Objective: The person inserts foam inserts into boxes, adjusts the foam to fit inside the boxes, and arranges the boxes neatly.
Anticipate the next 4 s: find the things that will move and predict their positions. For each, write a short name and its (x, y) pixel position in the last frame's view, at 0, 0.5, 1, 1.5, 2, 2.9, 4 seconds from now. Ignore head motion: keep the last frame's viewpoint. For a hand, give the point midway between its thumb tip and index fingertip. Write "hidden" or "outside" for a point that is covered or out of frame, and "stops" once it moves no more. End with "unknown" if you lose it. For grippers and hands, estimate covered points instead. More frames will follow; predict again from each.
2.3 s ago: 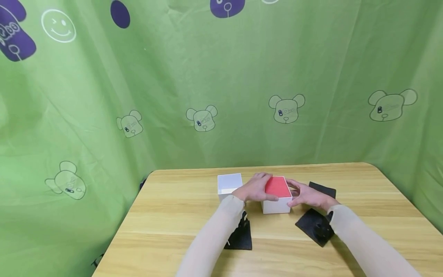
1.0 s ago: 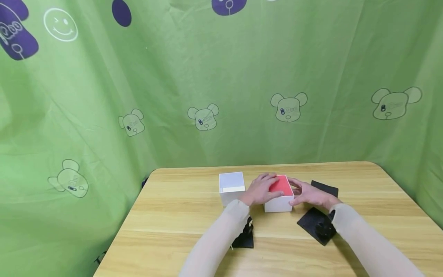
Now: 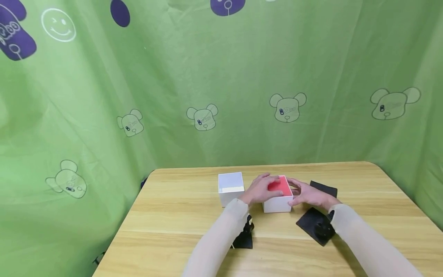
left hand: (292, 185) (286, 185) (283, 185) (281, 186) (277, 187) (277, 192) (261, 185)

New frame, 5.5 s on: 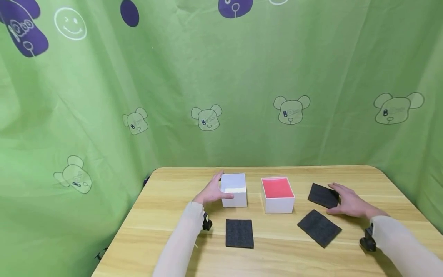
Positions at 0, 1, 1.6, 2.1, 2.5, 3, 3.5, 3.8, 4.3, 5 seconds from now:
black foam pad: (323, 195) (322, 196) (321, 197) (322, 191) (314, 181) (292, 175) (270, 174) (259, 176) (246, 179) (237, 183)
right hand: (336, 196) (334, 196) (332, 196) (335, 190) (327, 179) (306, 175) (285, 173) (274, 174) (261, 178) (251, 181)

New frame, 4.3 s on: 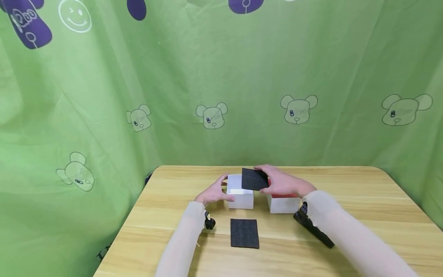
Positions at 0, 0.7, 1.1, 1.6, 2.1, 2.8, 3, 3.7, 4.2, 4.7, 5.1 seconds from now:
black foam pad: (255, 179) (244, 183) (243, 183) stops
right hand: (267, 178) (257, 181) (255, 181) (252, 182) (251, 184) (249, 184) (247, 183) (244, 184) (248, 184) (253, 184) (256, 185)

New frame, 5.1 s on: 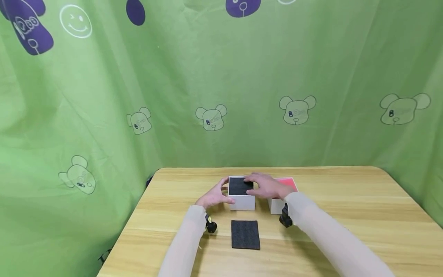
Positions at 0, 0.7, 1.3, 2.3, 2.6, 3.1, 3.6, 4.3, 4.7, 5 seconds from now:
black foam pad: (331, 222) (331, 222) (331, 222) (331, 222) (331, 222) (331, 222) (331, 222) (324, 227) stops
right hand: (256, 185) (257, 185) (248, 186) (244, 187) (250, 185) (290, 180) (323, 200) (325, 222) stops

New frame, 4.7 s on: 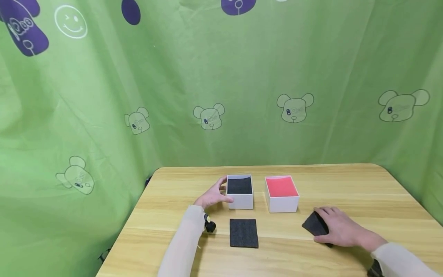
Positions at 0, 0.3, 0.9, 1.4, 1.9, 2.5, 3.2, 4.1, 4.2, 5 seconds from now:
black foam pad: (318, 225) (317, 226) (315, 225) (314, 224) (315, 223) (320, 204) (293, 186) (256, 184) (254, 184) (236, 183)
right hand: (322, 221) (322, 221) (324, 223) (321, 224) (322, 220) (326, 203) (301, 185) (265, 181) (263, 181) (249, 182)

